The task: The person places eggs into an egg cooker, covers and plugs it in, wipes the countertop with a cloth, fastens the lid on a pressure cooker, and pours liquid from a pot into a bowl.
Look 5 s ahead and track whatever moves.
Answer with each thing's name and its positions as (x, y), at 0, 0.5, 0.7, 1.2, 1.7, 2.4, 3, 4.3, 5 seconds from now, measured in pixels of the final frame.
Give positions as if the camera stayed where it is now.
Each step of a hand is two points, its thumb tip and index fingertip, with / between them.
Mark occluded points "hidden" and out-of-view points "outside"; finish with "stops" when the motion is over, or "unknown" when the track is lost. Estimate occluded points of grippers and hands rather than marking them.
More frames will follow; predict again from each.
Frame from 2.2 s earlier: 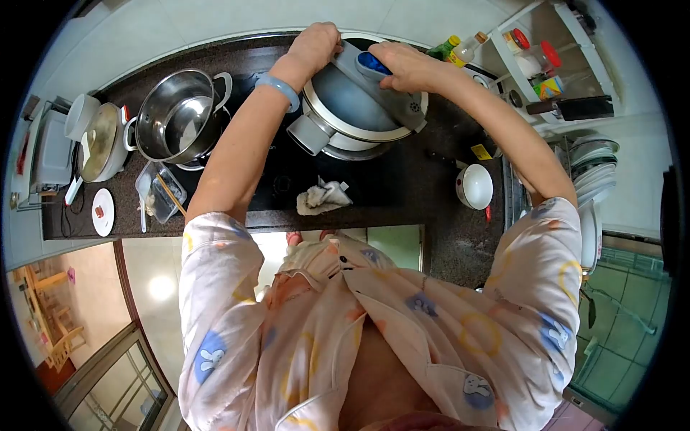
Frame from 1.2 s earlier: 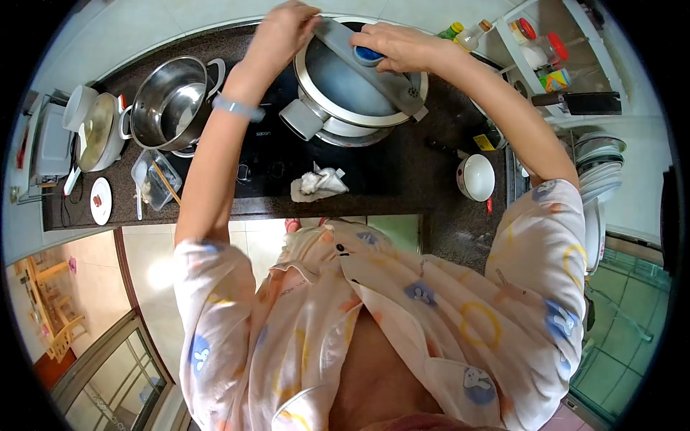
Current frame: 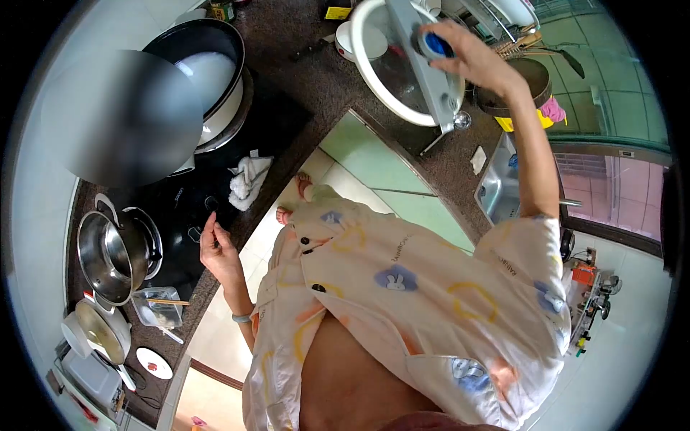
pressure cooker lid with blue knob: (410, 59) (406, 114) (404, 106) (401, 97) (401, 93) (393, 101) stops
stainless steel two-handled pot: (111, 254) (111, 254) (111, 254) (111, 254) (111, 254) (111, 254) (109, 258) (78, 253) (78, 258)
left hand: (216, 225)/(214, 215) (225, 244)/(217, 235) (228, 253)/(217, 240) (240, 261)/(224, 252) (253, 287)/(254, 284) (175, 339)/(178, 339) (102, 306)/(110, 303) (70, 282)/(70, 283) (73, 292)/(74, 288)
right hand: (434, 62)/(422, 32) (420, 114)/(417, 91) (413, 104)/(411, 81) (408, 92)/(404, 70) (408, 90)/(408, 74) (171, 291)/(158, 272) (108, 204)/(116, 204) (81, 221)/(85, 221) (81, 222)/(84, 222)

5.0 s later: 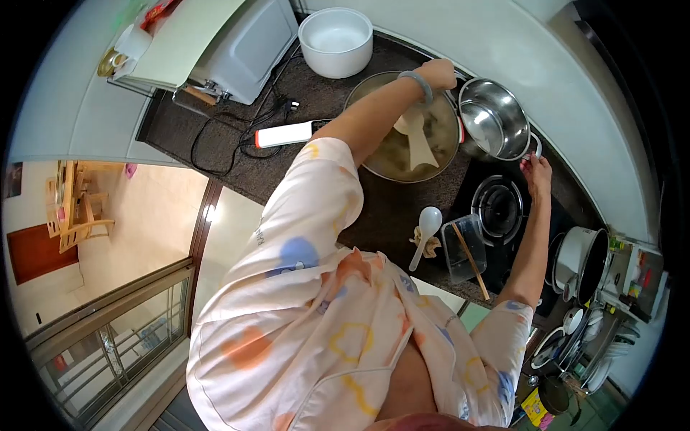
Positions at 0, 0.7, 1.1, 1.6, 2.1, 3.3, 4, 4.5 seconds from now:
small white electric cooker pot: (335, 42) (335, 42) (335, 42) (334, 43) (341, 44) (391, 35) (504, 224) (459, 396)
black power cord with plug: (278, 103) (278, 103) (278, 103) (282, 105) (292, 100) (276, 67) (307, 188) (391, 384)
left hand: (446, 83)/(441, 79) (254, 107)/(253, 102) (246, 125)/(248, 117) (275, 114)/(277, 112) (289, 123)/(285, 112) (276, 76)/(274, 76) (356, 73)/(362, 95) (464, 355)/(454, 358)
right hand: (533, 152)/(529, 152) (514, 120)/(519, 108) (360, 70)/(370, 66) (341, 40)/(352, 51) (342, 59)/(343, 62) (390, 44)/(396, 36) (494, 274)/(512, 256) (433, 412)/(452, 413)

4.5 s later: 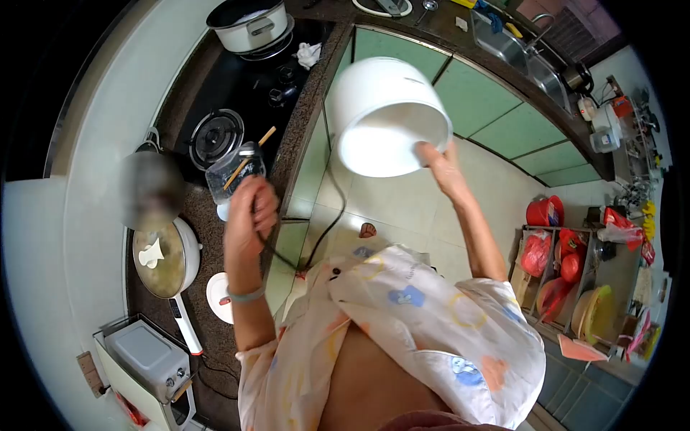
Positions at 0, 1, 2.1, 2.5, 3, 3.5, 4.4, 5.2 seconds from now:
pressure cooker pot with black interior: (249, 22) (249, 22) (249, 22) (249, 22) (249, 22) (246, 19) outside outside
small white electric cooker pot: (388, 119) outside outside outside stops
black power cord with plug: (313, 259) outside (362, 38) (350, 42) (340, 38) stops
left hand: (257, 178)/(259, 191) outside (304, 45)/(300, 47) (295, 48)/(288, 60) (259, 39)/(263, 48) (245, 25)/(256, 33) outside outside
right hand: (423, 148)/(430, 113) outside outside outside outside outside/(232, 5) outside outside

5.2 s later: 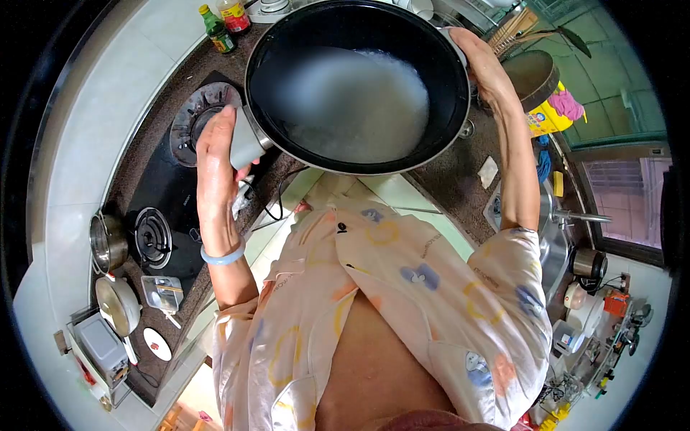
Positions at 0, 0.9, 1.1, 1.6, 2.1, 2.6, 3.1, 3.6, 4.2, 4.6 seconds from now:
pressure cooker pot with black interior: (357, 86) (392, 78) (390, 73) (383, 65) (391, 71) (401, 76) (405, 72) (393, 62) (376, 52) (376, 51)
left hand: (227, 107)/(250, 120) (297, 131)/(296, 118) (302, 130)/(306, 121) (292, 121)/(309, 123) (287, 102)/(303, 103) (292, 103)/(306, 104) (318, 126)/(317, 115) (301, 112)/(316, 116) (292, 108)/(312, 114) (295, 109)/(313, 113)
right hand: (455, 35)/(443, 34) (446, 6)/(436, 10) outside/(427, 1) outside outside/(445, 2) (465, 14)/(453, 14) outside outside outside outside

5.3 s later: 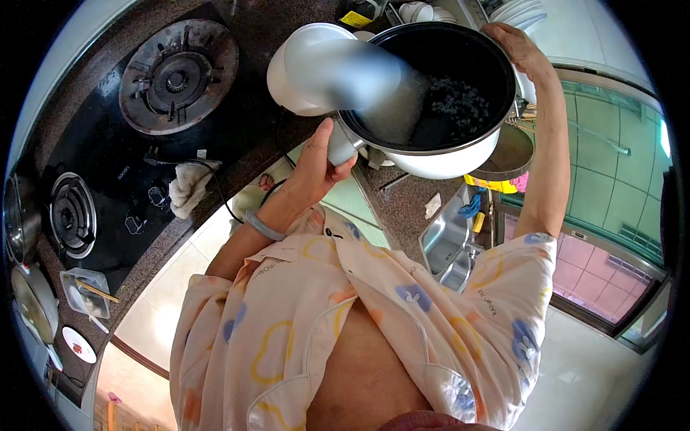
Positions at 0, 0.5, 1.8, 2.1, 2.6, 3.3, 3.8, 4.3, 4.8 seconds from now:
pressure cooker pot with black interior: (425, 94) (424, 90) (417, 84) (416, 83) (416, 84) (416, 81) stops
right hand: (488, 26)/(483, 28) (487, 18)/(481, 20) (478, 5)/(481, 12) (479, 5)/(480, 10) (480, 4)/(480, 11) (476, 2)/(477, 10) stops

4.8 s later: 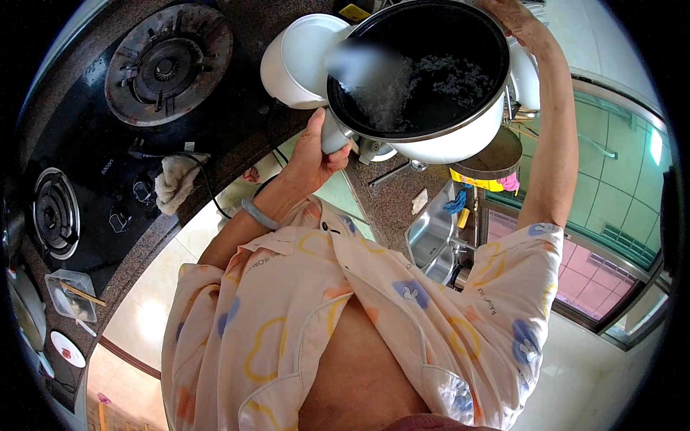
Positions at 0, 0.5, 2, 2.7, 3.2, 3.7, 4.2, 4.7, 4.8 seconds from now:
right hand: (482, 4)/(481, 11) outside/(484, 12) (492, 16)/(484, 9) (484, 6)/(481, 10) (484, 4)/(480, 6) (487, 13)/(482, 10) (487, 13)/(482, 10) (481, 6)/(479, 11) (479, 5)/(481, 12)

